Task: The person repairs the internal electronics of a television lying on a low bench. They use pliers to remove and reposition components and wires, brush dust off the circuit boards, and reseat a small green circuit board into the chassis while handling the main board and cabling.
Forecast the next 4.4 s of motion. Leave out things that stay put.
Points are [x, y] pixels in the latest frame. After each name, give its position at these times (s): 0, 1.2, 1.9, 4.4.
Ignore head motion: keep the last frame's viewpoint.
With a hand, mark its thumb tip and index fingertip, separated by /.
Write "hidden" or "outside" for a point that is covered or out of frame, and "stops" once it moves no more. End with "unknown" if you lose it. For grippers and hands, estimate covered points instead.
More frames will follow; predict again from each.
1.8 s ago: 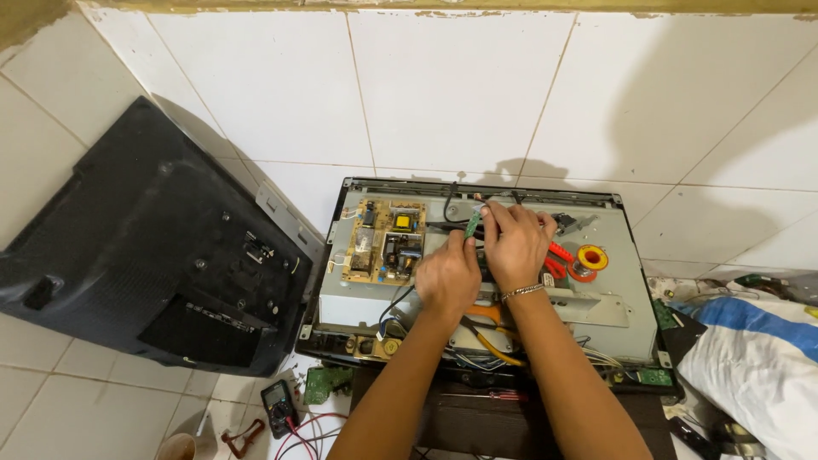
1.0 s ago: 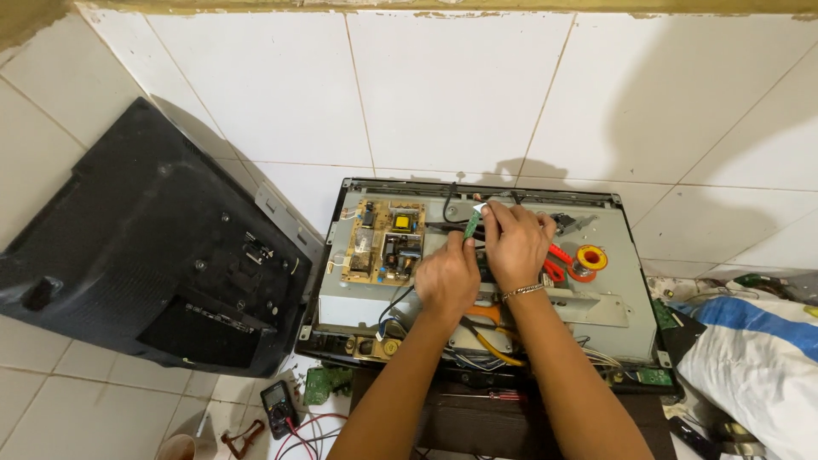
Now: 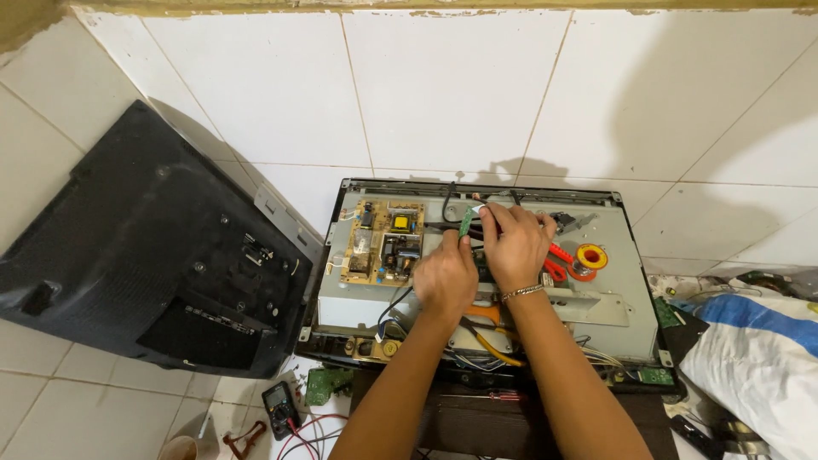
right hand: [482, 210]/[488, 210] [480, 211]/[483, 213] [489, 223]/[494, 229] unknown

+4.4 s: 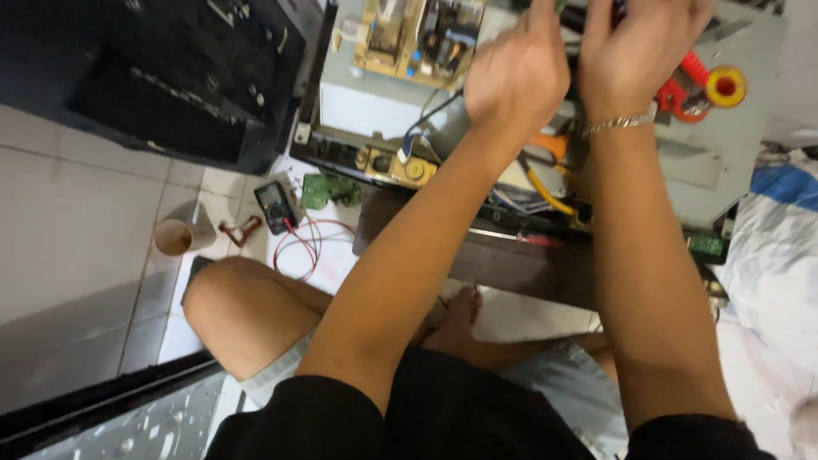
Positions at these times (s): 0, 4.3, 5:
small narrow green circuit board: [560, 6] [526, 11] [579, 4]
left hand: [547, 32]/[538, 21] [504, 20]/[491, 15] [559, 45]/[547, 36]

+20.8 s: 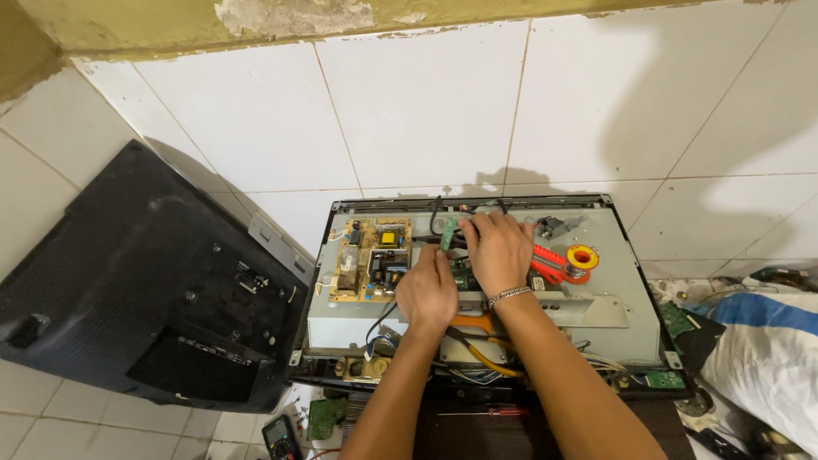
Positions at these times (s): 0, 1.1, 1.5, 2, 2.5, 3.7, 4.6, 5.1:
small narrow green circuit board: [447, 235] [445, 238] [449, 243] [446, 240] [447, 247] [443, 236] [434, 239] [407, 228]
orange utility knife: [477, 322] [477, 322] [474, 327] [547, 307] [502, 212] [484, 323] stops
red-handled pliers: [547, 264] [547, 264] [547, 264] [547, 264] [547, 264] [547, 264] [482, 261] [460, 196]
left hand: [437, 252]/[441, 253] [439, 257]/[438, 258] [441, 257]/[441, 261] [439, 256]/[441, 261] [438, 259]/[442, 267] [430, 252]/[442, 252] [444, 262]/[436, 252] [414, 256]/[406, 232]
right hand: [462, 221]/[474, 229] [492, 324]/[489, 315] [484, 343]/[487, 330] [527, 312]/[538, 311] [476, 220]/[475, 230] [508, 340]/[506, 321] [496, 278]/[494, 259] [459, 209]/[461, 188]

